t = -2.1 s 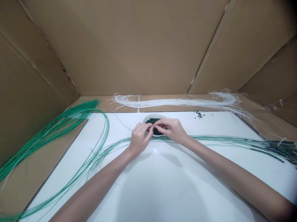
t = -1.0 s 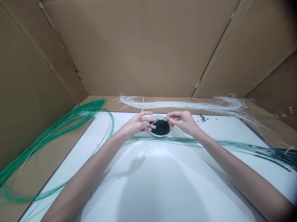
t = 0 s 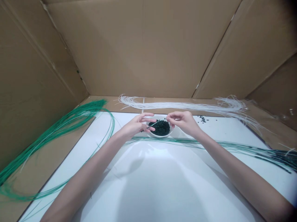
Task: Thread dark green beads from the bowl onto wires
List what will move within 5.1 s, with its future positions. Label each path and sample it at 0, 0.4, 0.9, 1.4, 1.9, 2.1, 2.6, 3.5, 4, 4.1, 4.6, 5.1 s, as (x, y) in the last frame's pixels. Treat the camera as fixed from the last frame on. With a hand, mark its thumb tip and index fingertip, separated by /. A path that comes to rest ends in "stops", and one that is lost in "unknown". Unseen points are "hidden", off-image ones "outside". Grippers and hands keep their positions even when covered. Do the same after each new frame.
left hand: (147, 130)/(154, 117) (147, 130)/(155, 118) (147, 131)/(156, 119) (148, 131)/(156, 119) (160, 127)/(161, 124) (158, 127)/(158, 128) (154, 124)/(155, 126) (153, 129)/(155, 128) stops
right hand: (168, 119)/(167, 121) (168, 119)/(168, 121) (168, 119)/(168, 122) (168, 119)/(167, 122) (162, 125)/(162, 127) (161, 126)/(161, 128) (161, 125)/(161, 125) (161, 125)/(160, 125) (161, 126)/(159, 125) (161, 126)/(159, 125) (161, 127)/(157, 127) (160, 127)/(158, 128)

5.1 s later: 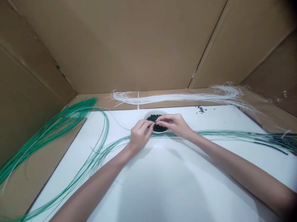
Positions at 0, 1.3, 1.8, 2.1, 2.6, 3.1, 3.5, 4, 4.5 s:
thin green beading wire: (153, 123) (154, 123) (154, 123) (154, 124) (153, 123) (151, 122) (152, 122) (150, 118) (145, 120)
left hand: (152, 126)/(154, 125) (152, 126)/(154, 124) (151, 127)/(155, 121) (153, 128)/(155, 124) (151, 126)/(153, 123) (148, 126)/(151, 122) (147, 127)/(152, 122) (144, 117)/(150, 117) (142, 121)/(150, 116)
right hand: (159, 123)/(157, 124) (158, 124)/(157, 125) (160, 124)/(158, 126) (161, 125)/(158, 127) (161, 124)/(159, 125) (162, 121)/(161, 123) (162, 121)/(160, 123) (164, 117)/(162, 119) (166, 115)/(164, 117)

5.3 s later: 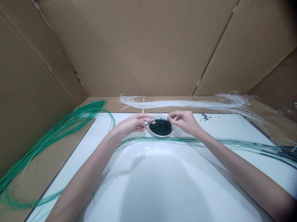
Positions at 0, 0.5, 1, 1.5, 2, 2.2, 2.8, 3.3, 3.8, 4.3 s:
thin green beading wire: (149, 123) (150, 123) (150, 123) (156, 124) (148, 123) (149, 124) (154, 124) stops
left hand: (146, 126)/(154, 119) (150, 123)/(155, 119) (151, 123)/(154, 119) (159, 126)/(159, 124) (152, 123)/(153, 124) (153, 125)/(153, 125) (153, 128)/(155, 126) stops
right hand: (170, 119)/(168, 121) (170, 119)/(168, 121) (170, 120)/(168, 122) (166, 125)/(164, 128) (161, 133)/(158, 130) (161, 130)/(158, 132) (162, 123)/(159, 123) (161, 125)/(159, 124) stops

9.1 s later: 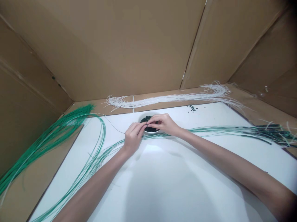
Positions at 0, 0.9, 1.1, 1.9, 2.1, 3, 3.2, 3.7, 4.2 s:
right hand: (149, 125)/(147, 125) (150, 125)/(149, 126) (150, 124)/(149, 125) (151, 123)/(150, 117) (151, 123)/(150, 117) (151, 122)/(150, 118) (151, 123)/(150, 118) (150, 124)/(149, 119) (149, 126)/(148, 124)

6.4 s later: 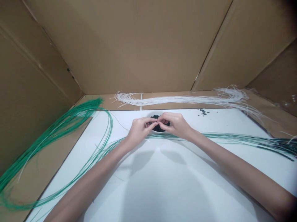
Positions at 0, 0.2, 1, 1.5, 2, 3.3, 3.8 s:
thin green beading wire: (155, 121) (155, 121) (149, 120) (147, 119) (147, 118) (146, 113) (147, 112)
left hand: (157, 124)/(158, 123) (156, 121)/(155, 123) (144, 125)/(151, 119) (136, 126)/(143, 123) (140, 126)/(147, 117) (139, 114)/(141, 116) (143, 117)/(142, 114)
right hand: (161, 123)/(160, 124) (163, 120)/(162, 122) (170, 112)/(168, 114) (174, 108)/(173, 110) (175, 108)/(173, 109) (176, 108)/(175, 109) (176, 107)/(175, 109)

